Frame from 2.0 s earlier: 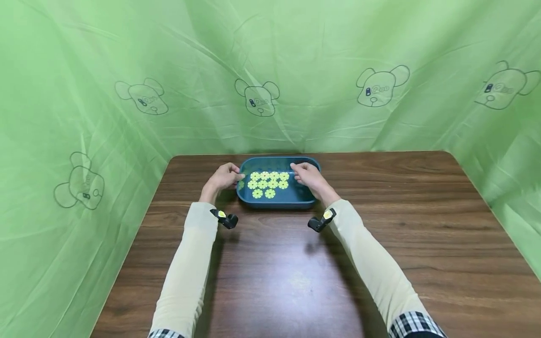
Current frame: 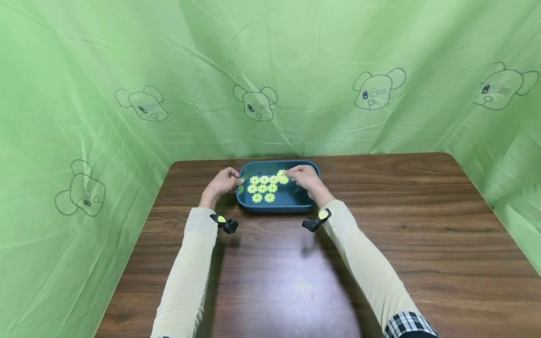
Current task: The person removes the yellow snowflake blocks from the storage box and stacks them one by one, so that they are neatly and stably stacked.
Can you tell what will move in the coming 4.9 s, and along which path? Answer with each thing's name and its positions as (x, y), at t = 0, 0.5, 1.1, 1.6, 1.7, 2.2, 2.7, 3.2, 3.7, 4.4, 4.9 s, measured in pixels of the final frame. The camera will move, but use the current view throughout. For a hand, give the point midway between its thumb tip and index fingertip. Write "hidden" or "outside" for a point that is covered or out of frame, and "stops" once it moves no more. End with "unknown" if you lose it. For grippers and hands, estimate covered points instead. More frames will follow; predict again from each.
yellow snowflake block: (282, 175) (298, 163) (327, 165) (336, 175) (337, 176) (342, 181) stops
right hand: (284, 173) (301, 161) (331, 164) (341, 173) (342, 175) (346, 179) (350, 179) (347, 166) (330, 158) (302, 159) (291, 168)

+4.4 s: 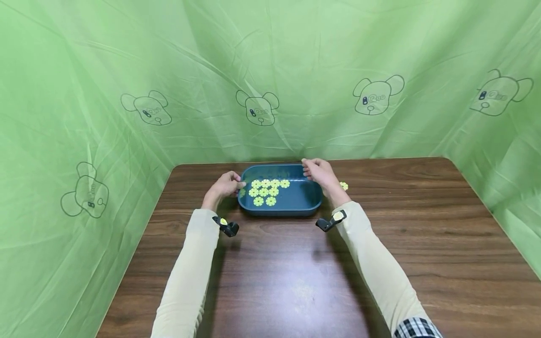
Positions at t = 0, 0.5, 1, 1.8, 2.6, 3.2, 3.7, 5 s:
yellow snowflake block: (285, 183) (285, 183) (285, 183) (284, 187) (284, 181) (289, 173) (301, 168) (337, 174)
right hand: (303, 162) (293, 171) (287, 176) (285, 188) (285, 179) (292, 171) (304, 165) (342, 173)

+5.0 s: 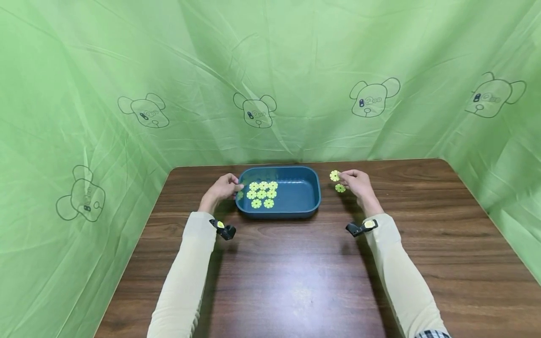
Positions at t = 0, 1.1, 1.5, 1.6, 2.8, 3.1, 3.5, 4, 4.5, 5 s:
yellow snowflake block: (335, 176) (340, 187) stops
right hand: (340, 174) (347, 185) (349, 185) (349, 185) (331, 165) (320, 165) (307, 168) (291, 177) (279, 187) (272, 197)

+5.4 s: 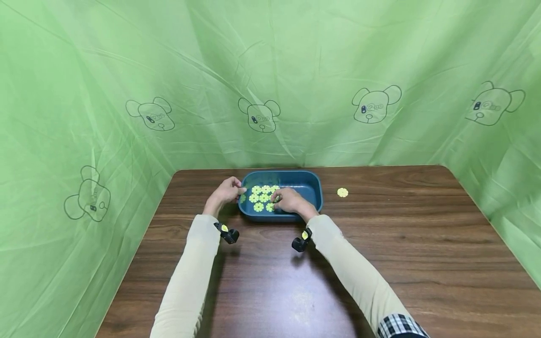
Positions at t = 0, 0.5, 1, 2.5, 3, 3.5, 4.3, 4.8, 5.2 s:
yellow snowflake block: (270, 207) (273, 207) (275, 202) (304, 175) (316, 176) (329, 177) (343, 189) stops
right hand: (270, 205) (274, 209) (276, 201) (307, 173) (320, 174) (334, 176) (347, 188) stops

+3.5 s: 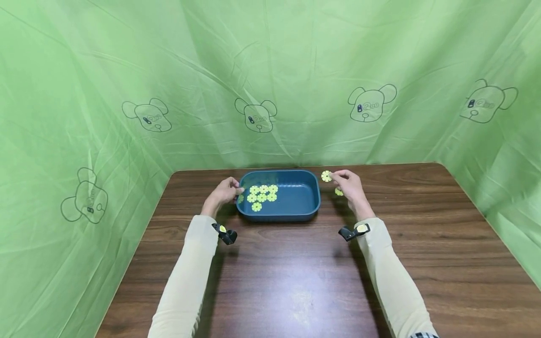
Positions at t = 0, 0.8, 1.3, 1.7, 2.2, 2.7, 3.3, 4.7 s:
yellow snowflake block: (326, 176) (340, 188) stops
right hand: (331, 175) (345, 186) (347, 188) (348, 186) (345, 177) (326, 170) (301, 172) (262, 196)

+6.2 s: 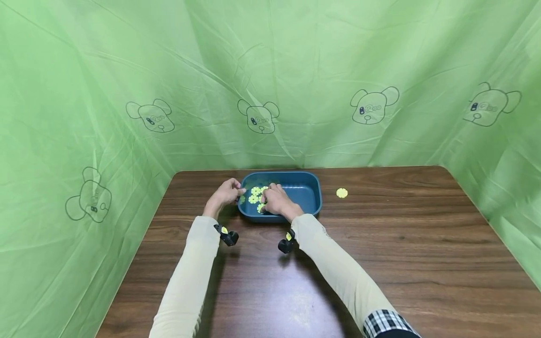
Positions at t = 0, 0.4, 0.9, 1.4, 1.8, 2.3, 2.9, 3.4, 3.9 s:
yellow snowflake block: (261, 208) (263, 203) (268, 196) (276, 188) (289, 179) (306, 174) (323, 175) (333, 181) (343, 187)
right hand: (260, 209) (263, 202) (268, 193) (278, 185) (291, 177) (310, 172) (328, 173) (338, 179) (348, 186)

